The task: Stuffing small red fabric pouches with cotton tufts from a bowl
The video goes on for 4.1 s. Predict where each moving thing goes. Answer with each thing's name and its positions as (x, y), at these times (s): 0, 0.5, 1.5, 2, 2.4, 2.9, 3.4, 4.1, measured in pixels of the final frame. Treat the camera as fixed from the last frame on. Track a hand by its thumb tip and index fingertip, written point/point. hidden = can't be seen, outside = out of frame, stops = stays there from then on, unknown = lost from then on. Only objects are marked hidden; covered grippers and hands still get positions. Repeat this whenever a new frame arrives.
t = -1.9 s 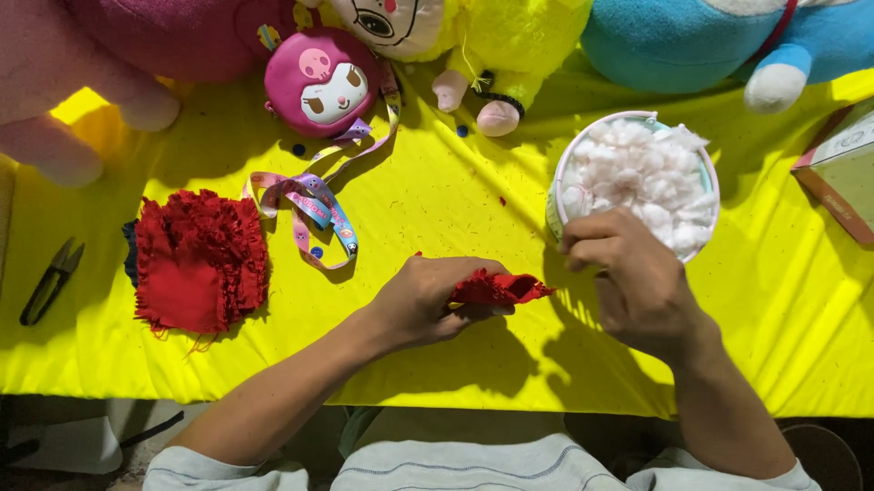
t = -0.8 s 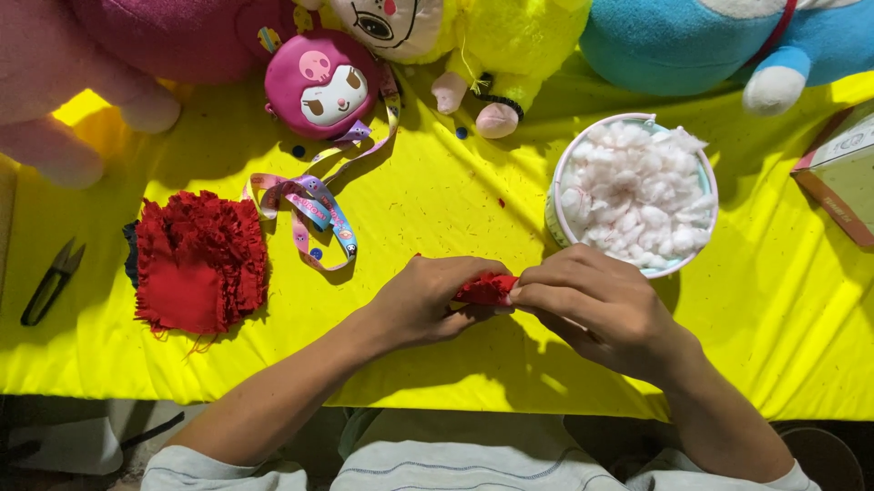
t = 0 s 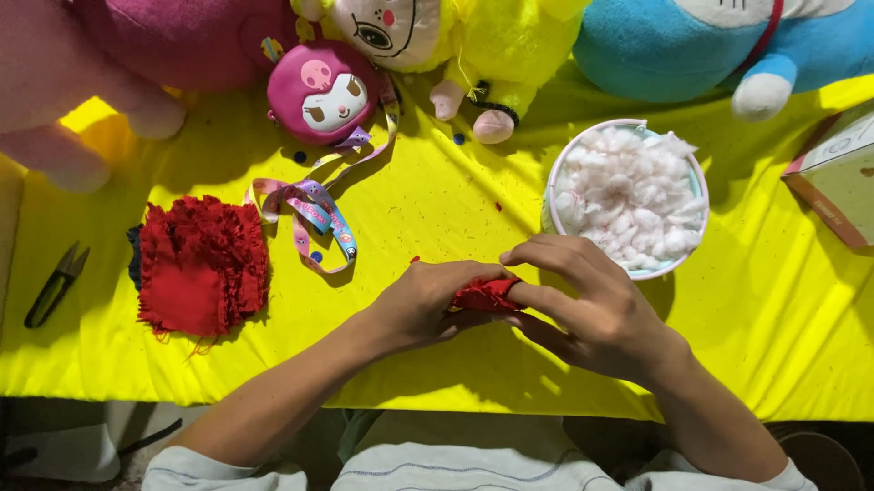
left hand: (498, 316)/(515, 277) (501, 315)/(515, 286) (494, 318)/(501, 293) (497, 326)/(500, 296) (495, 314)/(505, 284) (496, 312)/(511, 276) (494, 306)/(502, 267) (494, 305)/(506, 273)
right hand: (505, 312)/(504, 294) (504, 310)/(507, 314) (492, 317)/(512, 315) (501, 346)/(522, 325) (501, 326)/(511, 310) (528, 314)/(524, 298) (589, 231)/(578, 200) (608, 211)/(596, 203)

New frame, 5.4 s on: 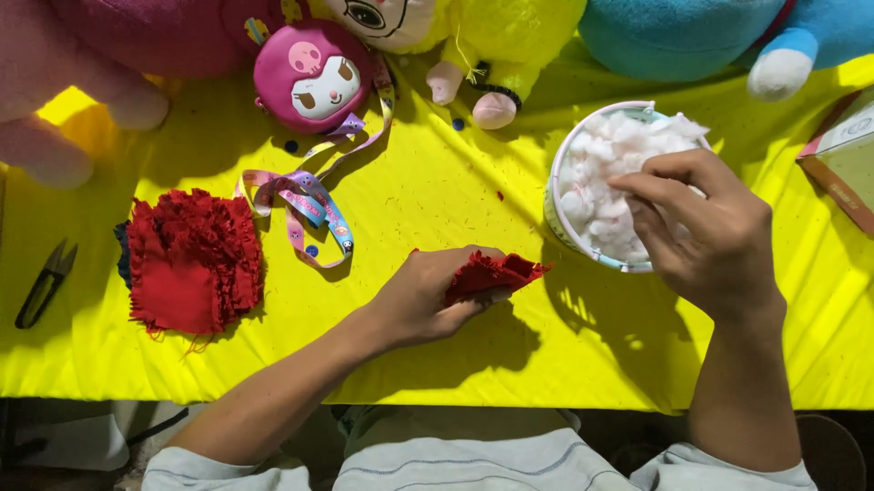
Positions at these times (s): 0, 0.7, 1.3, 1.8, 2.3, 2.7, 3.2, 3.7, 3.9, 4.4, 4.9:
white cotton tuft: hidden hidden hidden hidden (662, 188) (637, 178) (592, 189) (586, 216) (571, 248) (534, 260) hidden
right hand: (630, 193)/(620, 180) (623, 199)/(624, 164) (644, 199)/(617, 205) (607, 194)/(617, 188) (683, 202)/(651, 178) (631, 187)/(645, 165) (592, 221)/(593, 210) (593, 224)/(588, 218) (580, 255)/(574, 249) (555, 277)/(536, 262) (510, 321)/(518, 277)

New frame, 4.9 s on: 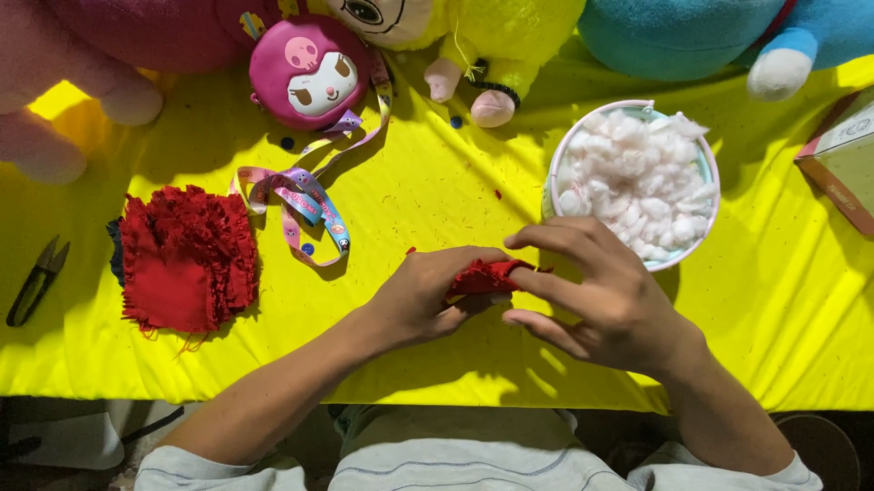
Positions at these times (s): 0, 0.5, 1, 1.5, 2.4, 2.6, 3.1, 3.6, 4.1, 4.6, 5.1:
small red fabric pouch: (485, 278) (496, 286) (495, 286) (494, 289) (496, 299) (489, 289) (487, 292) (490, 284) stops
left hand: (494, 300)/(509, 261) (489, 298)/(506, 266) (483, 298)/(510, 261) (490, 298)/(504, 256) (502, 315)/(519, 279) (504, 311)/(517, 277) (497, 311)/(512, 283) (493, 301)/(508, 266) (495, 300)/(513, 262) (498, 306)/(515, 271) (511, 317)/(513, 277)
right hand: (506, 320)/(514, 275) (507, 307)/(523, 279) (515, 298)/(525, 274) (512, 307)/(521, 289) (521, 311)/(530, 320) (522, 313)/(515, 314) (508, 316)/(523, 311) (529, 280)/(530, 289) (509, 311)/(529, 305) (518, 296)/(517, 296) (519, 304)/(528, 272)

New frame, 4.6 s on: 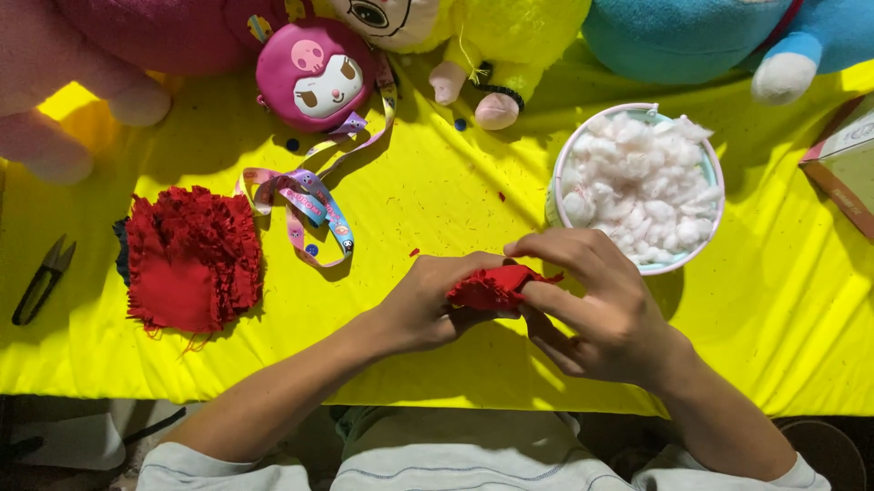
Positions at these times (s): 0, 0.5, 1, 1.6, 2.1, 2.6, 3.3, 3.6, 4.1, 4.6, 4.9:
small red fabric pouch: (490, 289) (492, 285) (490, 292) (488, 308) (491, 314) (493, 315) (490, 308) stops
left hand: (500, 309)/(517, 274) (513, 320)/(515, 280) (507, 327)/(512, 277) (507, 341)/(507, 304) (502, 350)/(497, 306) (502, 348)/(497, 307) (504, 343)/(502, 298) (504, 331)/(508, 294) (498, 324)/(503, 281) (507, 331)/(514, 290) (504, 326)/(512, 287)
right hand: (520, 299)/(519, 298) (521, 306)/(530, 275) (525, 317)/(520, 294) (505, 334)/(500, 315) (502, 345)/(519, 328) (506, 340)/(505, 319) (500, 334)/(527, 321) (498, 330)/(508, 306) (509, 309)/(518, 312) (511, 312)/(524, 325) (507, 308)/(519, 307)

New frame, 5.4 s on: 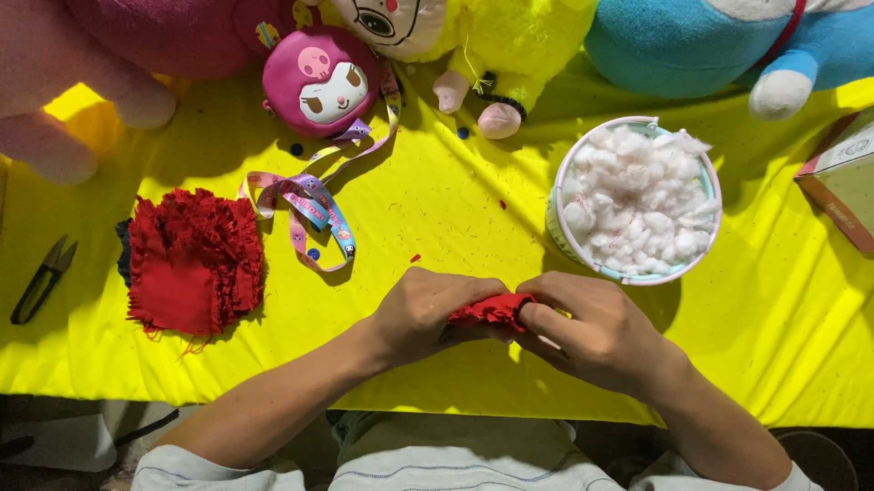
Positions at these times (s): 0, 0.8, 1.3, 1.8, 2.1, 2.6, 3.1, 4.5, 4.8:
left hand: (504, 332)/(512, 295) (504, 332)/(516, 301) (509, 318)/(522, 280) (497, 316)/(515, 282) (503, 318)/(520, 280) (494, 317)/(515, 285) (498, 318)/(522, 276) (494, 314)/(523, 280) (493, 316)/(520, 286)
right hand: (508, 318)/(523, 318) (521, 318)/(533, 330) (527, 304)/(535, 307) (527, 298)/(533, 312) (525, 303)/(532, 307) (511, 324)/(526, 317) (525, 299)/(535, 305) (522, 321)/(531, 328) (519, 323)/(525, 331)

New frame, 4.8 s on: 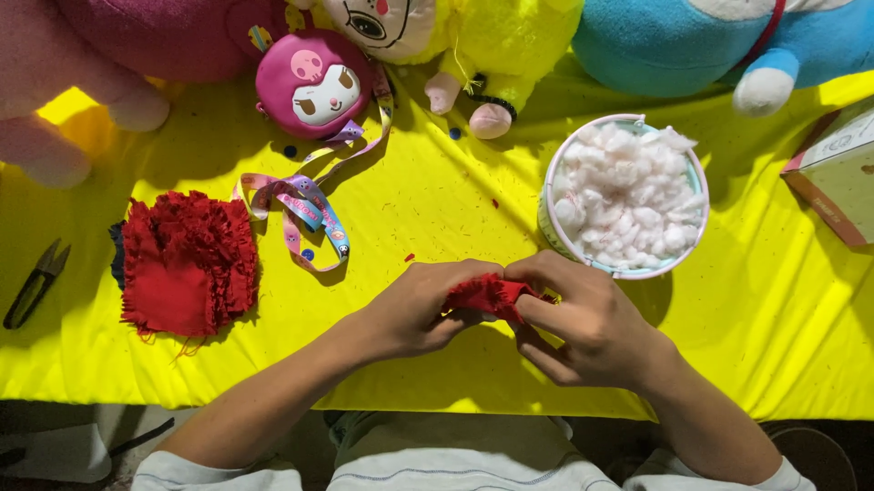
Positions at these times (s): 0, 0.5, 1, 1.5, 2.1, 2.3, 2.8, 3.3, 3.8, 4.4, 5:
small red fabric pouch: (489, 296) (499, 302) (492, 298) (493, 303) (487, 287) (483, 260) (479, 253) (478, 252) (482, 262) stops
white cotton tuft: hidden hidden hidden hidden hidden hidden hidden hidden hidden (594, 185) (551, 243)
left hand: (488, 311)/(515, 280) (498, 315)/(518, 287) (495, 314)/(493, 305) (492, 320)/(490, 313) (499, 307)/(512, 293) (485, 282)/(496, 267) (483, 268)/(484, 265) (481, 268)/(486, 259) (483, 277)/(487, 267) (481, 277)/(486, 265) (481, 284)/(488, 270)
right hand: (513, 317)/(519, 323) (511, 327)/(530, 328) (495, 337)/(510, 317) (500, 327)/(525, 315) (534, 316)/(524, 292) (593, 233)/(591, 225) (587, 209)/(597, 213) (614, 197)/(610, 190) (604, 207)/(603, 196) (600, 206)/(593, 189) (568, 258)/(569, 244)

